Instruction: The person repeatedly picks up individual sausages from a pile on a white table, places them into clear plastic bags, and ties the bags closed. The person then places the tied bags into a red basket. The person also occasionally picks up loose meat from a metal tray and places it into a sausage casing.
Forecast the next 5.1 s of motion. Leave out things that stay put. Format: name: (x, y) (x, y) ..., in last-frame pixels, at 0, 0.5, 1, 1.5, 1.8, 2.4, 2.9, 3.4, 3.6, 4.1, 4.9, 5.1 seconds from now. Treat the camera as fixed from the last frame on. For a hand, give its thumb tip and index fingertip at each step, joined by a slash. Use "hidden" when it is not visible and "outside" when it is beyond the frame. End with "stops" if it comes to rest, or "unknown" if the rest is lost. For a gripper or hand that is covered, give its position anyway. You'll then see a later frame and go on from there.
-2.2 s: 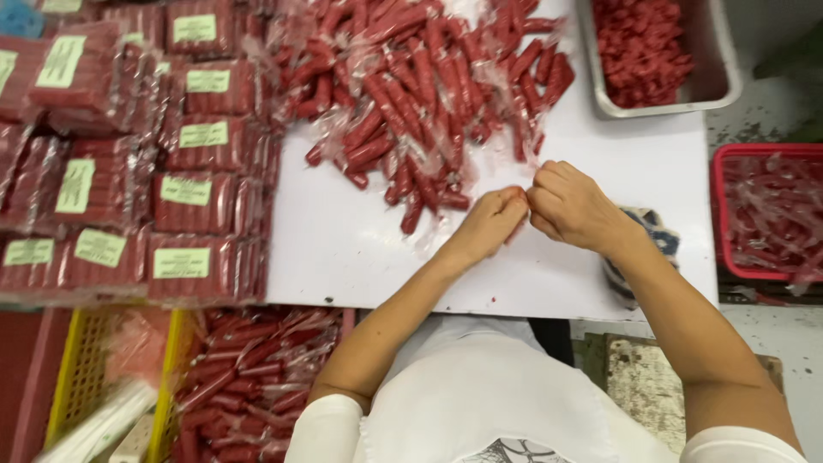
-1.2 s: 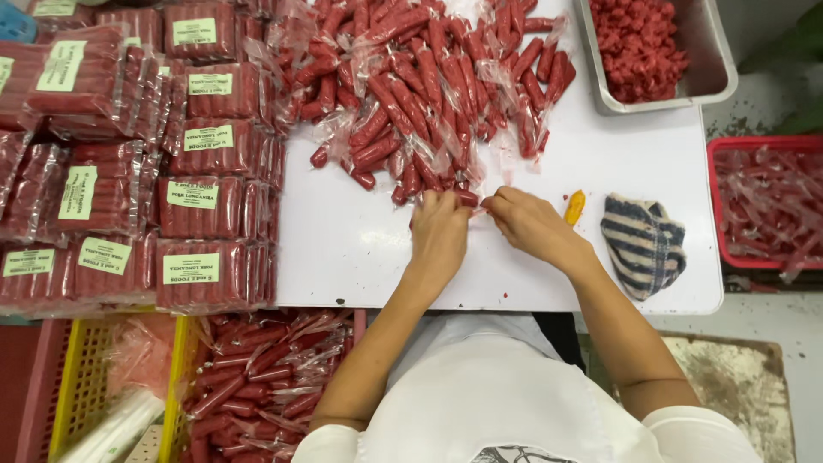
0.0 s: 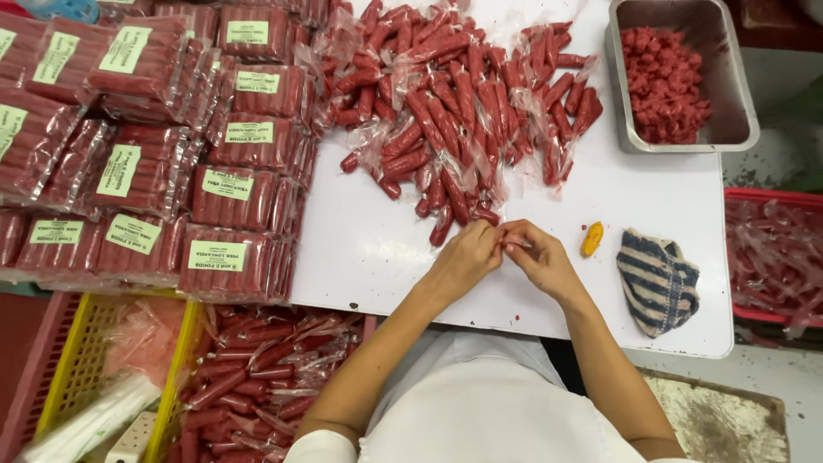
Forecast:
yellow cutter: (592, 239) (592, 239) (592, 239) (592, 239) (592, 239) (592, 239) (592, 239) (592, 239) (592, 239) (595, 231) (625, 217) (595, 234)
red sausage in clear wrap: (495, 242) (524, 247) (513, 257) (478, 247) hidden hidden hidden hidden hidden hidden hidden hidden
red sausage in clear wrap: hidden hidden hidden hidden (491, 114) (551, 251) (507, 221) (589, 238) (578, 234) (503, 193) (548, 204) (535, 215)
left hand: (496, 244)/(494, 241) (526, 238)/(528, 240) (528, 261)/(519, 254) (498, 240)/(501, 239) (365, 296)/(354, 285) (574, 222)/(579, 236) (516, 213)/(531, 215) (625, 198)/(606, 212) (612, 196)/(598, 208) (485, 172)/(490, 163) (529, 174)/(536, 171) (541, 213)/(553, 212)
right hand: (503, 245)/(502, 240) (530, 237)/(527, 229) (521, 226)/(516, 236) (520, 156)/(515, 165) (467, 147)/(478, 140) (586, 199)/(577, 191) (518, 221)/(511, 187) (631, 188)/(639, 186) (650, 148)/(656, 150) (581, 237)/(600, 226) (629, 214)/(643, 205) (609, 215)/(629, 202)

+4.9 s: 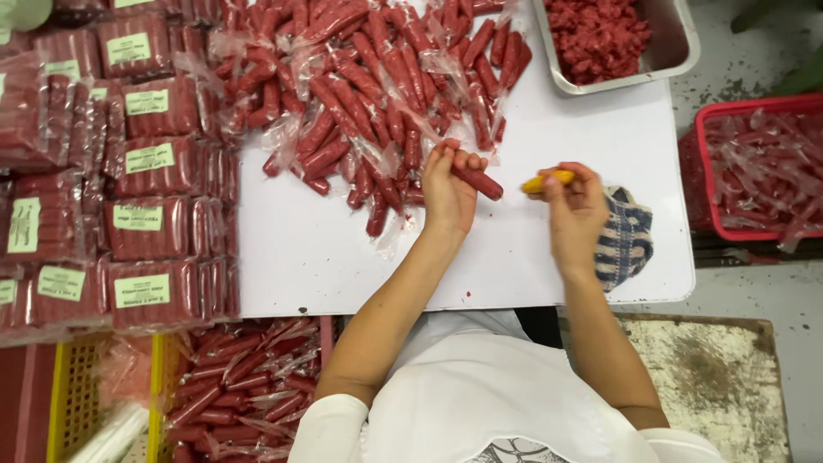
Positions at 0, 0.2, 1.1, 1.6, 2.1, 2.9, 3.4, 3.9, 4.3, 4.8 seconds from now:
yellow cutter: (547, 181) (526, 202) stops
red sausage in clear wrap: (475, 177) (465, 191) (446, 255) (412, 255) (470, 249) hidden hidden hidden hidden hidden
red sausage in clear wrap: hidden hidden hidden hidden hidden (392, 205) (490, 268) (437, 201) (513, 165) (484, 149)
left hand: (449, 149)/(455, 145) (472, 188)/(484, 185) (447, 230)/(445, 221) (410, 240)/(405, 241) (467, 242)/(471, 242) (293, 327)/(283, 318) (518, 229)/(524, 248) (443, 185)/(457, 188) (533, 133)/(537, 146) (492, 116)/(498, 123)
right hand: (551, 177)/(564, 165) (536, 180)/(553, 163) (465, 228)/(446, 229) (416, 249)/(415, 240) (479, 231)/(478, 229) (394, 226)/(400, 221) (521, 194)/(525, 201) (441, 198)/(435, 173) (535, 144)/(554, 133) (640, 43)/(643, 32)

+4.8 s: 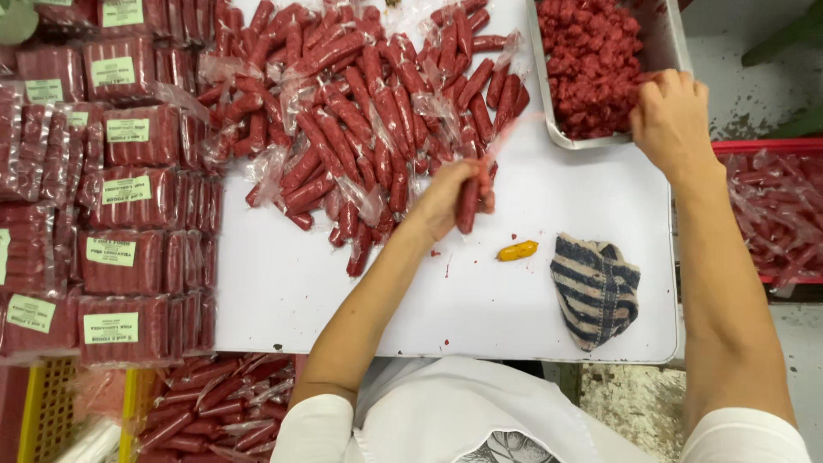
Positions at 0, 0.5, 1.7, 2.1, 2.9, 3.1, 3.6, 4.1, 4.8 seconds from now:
yellow cutter: (517, 251) (496, 258) (510, 268) stops
red sausage in clear wrap: (468, 203) (451, 220) (464, 341) (415, 307) (407, 298) (403, 290) (437, 303) hidden hidden
left hand: (479, 170)/(484, 180) (428, 191)/(436, 191) (445, 325)/(447, 309) (420, 287)/(421, 273) (405, 284)/(404, 288) (394, 293)/(399, 294) (446, 298)/(452, 298) (425, 251)/(435, 238) (482, 182)/(480, 189)
right hand: (639, 106)/(642, 95) (502, 268)/(495, 246) (458, 317)/(445, 307) (438, 286)/(422, 288) (423, 279)/(412, 274) (416, 275)/(413, 273) (495, 255)/(492, 258) (514, 252)/(515, 243) (483, 187)/(453, 156)

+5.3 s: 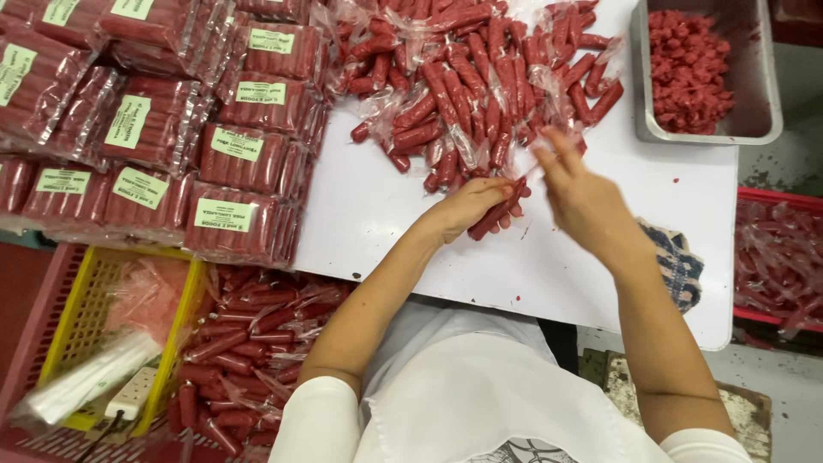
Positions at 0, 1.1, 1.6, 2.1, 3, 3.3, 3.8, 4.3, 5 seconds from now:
red sausage in clear wrap: (495, 213) (468, 245) (537, 278) (515, 240) (492, 247) (502, 225) (467, 227) hidden hidden
red sausage in clear wrap: hidden hidden hidden hidden hidden hidden hidden (497, 159) (476, 198)
left hand: (511, 190)/(524, 193) (481, 226)/(492, 237) (525, 264)/(526, 253) (522, 233)/(520, 228) (492, 223)/(492, 229) (512, 220)/(504, 227) (477, 217)/(482, 214) (483, 177)/(482, 146) (479, 223)/(478, 223)
right hand: (552, 184)/(537, 146) (686, 117)/(666, 72) (535, 235)/(525, 233) (532, 229)/(527, 232) (502, 223)/(498, 217) (520, 207)/(515, 211) (511, 121)/(508, 115) (539, 130)/(534, 129) (505, 209)/(522, 207)

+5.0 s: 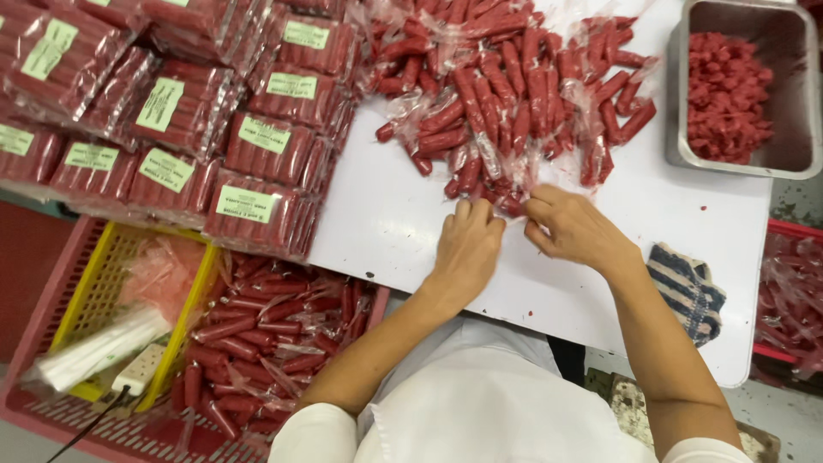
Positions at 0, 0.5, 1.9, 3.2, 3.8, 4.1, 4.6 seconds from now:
red sausage in clear wrap: (495, 210) (530, 206) (522, 245) hidden hidden hidden hidden
red sausage in clear wrap: hidden hidden hidden (455, 189) (502, 235) (496, 212) (545, 253)
left hand: (496, 234)/(494, 235) (518, 230)/(518, 220) (519, 237)/(522, 241) (456, 185)/(441, 151) (516, 206)/(528, 207) (495, 212)/(499, 214) (569, 212)/(547, 228)
right hand: (523, 222)/(541, 222) (519, 235)/(530, 236) (527, 239)/(523, 235) (477, 152)/(466, 146) (526, 221)/(508, 189) (505, 213)/(513, 210) (647, 177)/(643, 185)

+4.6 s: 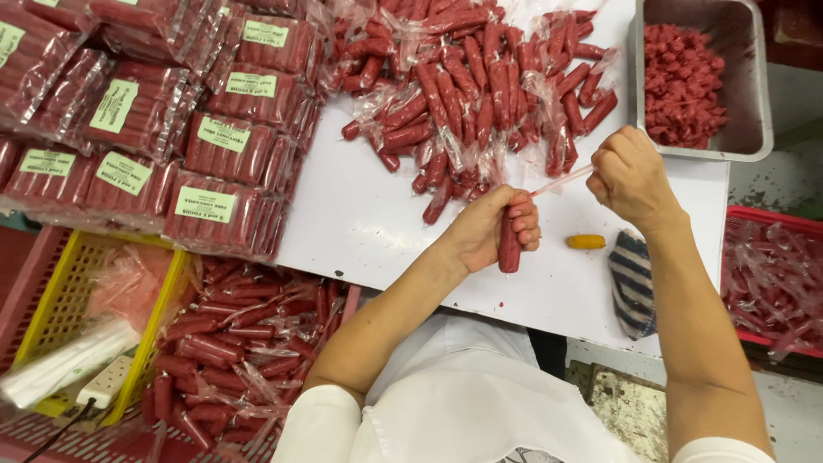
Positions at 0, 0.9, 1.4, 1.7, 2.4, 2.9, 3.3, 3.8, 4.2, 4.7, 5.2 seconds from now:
red sausage in clear wrap: (511, 239) (505, 242) (502, 222) (466, 246) (496, 235) (477, 240) (310, 288) hidden hidden hidden hidden
red sausage in clear wrap: (437, 203) (437, 203) (437, 203) (437, 203) (437, 203) (437, 203) (435, 208) (518, 228) (478, 238) (515, 264) (496, 255)
left hand: (530, 195)/(508, 213) (486, 237)/(487, 226) (499, 224)/(495, 219) (469, 223)/(466, 220) (493, 223)/(494, 227) (481, 235)/(486, 234) (353, 280)/(350, 274) (524, 217)/(523, 235) (499, 210)/(503, 223) (489, 262)/(490, 250) (496, 229)/(498, 219)
right hand: (607, 160)/(603, 168) (503, 241)/(499, 239) (513, 213)/(498, 208) (479, 227)/(479, 213) (503, 231)/(497, 224) (506, 215)/(503, 216) (447, 197)/(431, 188) (561, 175)/(553, 175) (532, 201)/(531, 166) (511, 261)/(494, 253) (514, 234)/(499, 233)

